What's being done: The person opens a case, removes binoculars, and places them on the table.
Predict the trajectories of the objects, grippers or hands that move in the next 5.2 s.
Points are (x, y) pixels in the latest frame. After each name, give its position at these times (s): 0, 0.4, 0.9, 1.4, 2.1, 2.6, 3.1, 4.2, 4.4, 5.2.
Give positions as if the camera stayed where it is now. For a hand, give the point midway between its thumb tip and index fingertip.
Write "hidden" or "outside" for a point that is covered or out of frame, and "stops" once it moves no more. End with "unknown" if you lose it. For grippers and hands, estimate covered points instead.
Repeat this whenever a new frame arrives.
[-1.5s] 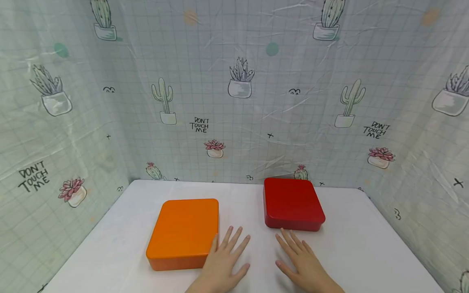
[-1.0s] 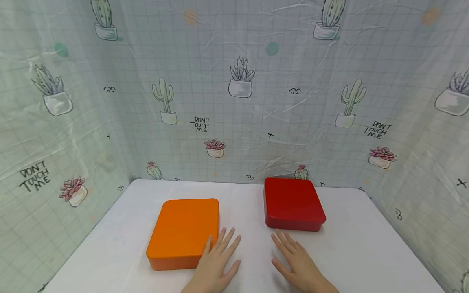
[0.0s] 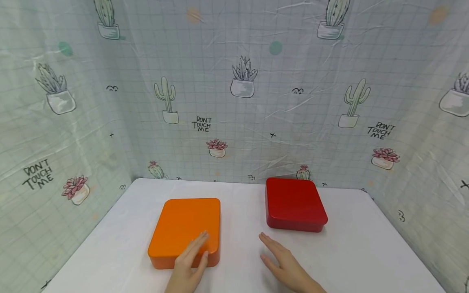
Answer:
left hand: (207, 245) (188, 244) (170, 242) (154, 241) (133, 243) (135, 245) (141, 245) (146, 246) stops
right hand: (257, 246) (249, 247) (244, 250) (238, 249) (229, 246) (225, 245) (220, 245) (216, 247) stops

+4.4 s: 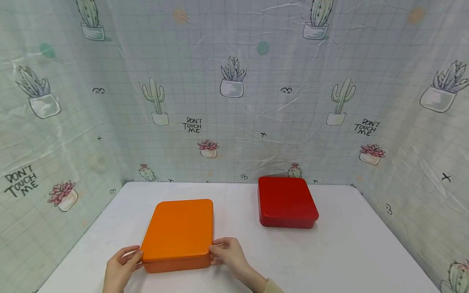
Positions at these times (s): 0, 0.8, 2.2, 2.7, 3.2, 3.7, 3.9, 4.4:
orange square lid: (180, 230) (179, 229) (178, 226) (180, 223) (180, 225) (184, 230) (186, 232) (192, 235)
left hand: (139, 249) (137, 250) (137, 246) (142, 245) (142, 248) (144, 254) (146, 255) (152, 259)
right hand: (208, 247) (207, 249) (205, 243) (208, 242) (209, 245) (215, 248) (218, 248) (225, 249)

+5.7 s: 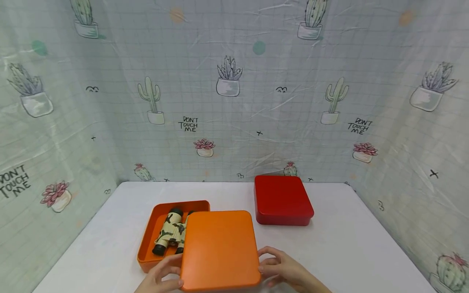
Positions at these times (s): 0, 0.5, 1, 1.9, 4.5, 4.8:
orange square lid: (220, 248) (232, 249) (242, 250) (253, 252) (250, 256) (249, 256)
left hand: (182, 267) (193, 267) (204, 266) (214, 270) unknown
right hand: (255, 261) (267, 262) (276, 259) (288, 262) (285, 264) (284, 264)

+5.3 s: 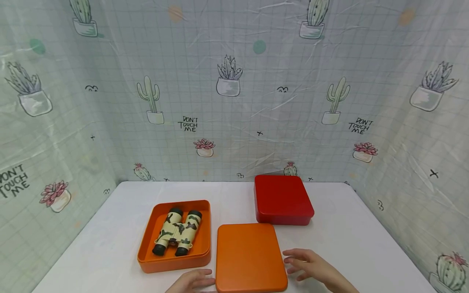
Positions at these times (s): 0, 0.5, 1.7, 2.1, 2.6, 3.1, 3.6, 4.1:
left hand: (208, 277) (205, 275) (179, 244) (168, 236) (173, 237) (178, 239) (178, 237) (180, 235)
right hand: (283, 258) (274, 255) (234, 260) (217, 263) (205, 266) stops

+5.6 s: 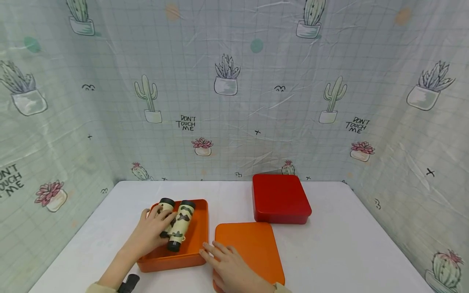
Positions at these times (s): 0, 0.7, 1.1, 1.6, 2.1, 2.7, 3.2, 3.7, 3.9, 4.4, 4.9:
camouflage binoculars: (169, 224) (154, 222) (139, 222) (123, 222) (115, 225) (114, 230) (115, 235) stops
left hand: (171, 228) (154, 226) (140, 227) (124, 228) (116, 231) (116, 235) (117, 239) (117, 241) (117, 241) (115, 239) (119, 237)

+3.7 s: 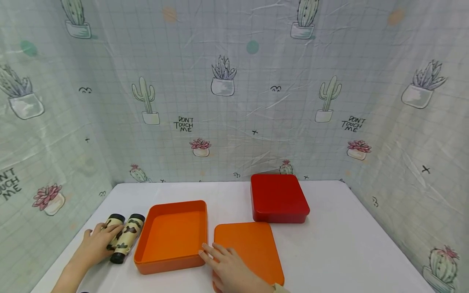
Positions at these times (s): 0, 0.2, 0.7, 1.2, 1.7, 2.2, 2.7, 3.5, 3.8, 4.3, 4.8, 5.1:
left hand: (117, 242) (116, 242) (114, 240) (118, 238) (134, 241) (160, 244) (194, 240) (234, 233) (243, 226) (247, 214) (246, 209) (247, 209)
right hand: (203, 266) (202, 267) (202, 268) (207, 269) (218, 266) (234, 262) (250, 256) (278, 241) (285, 235) (295, 220) (302, 209) (306, 208)

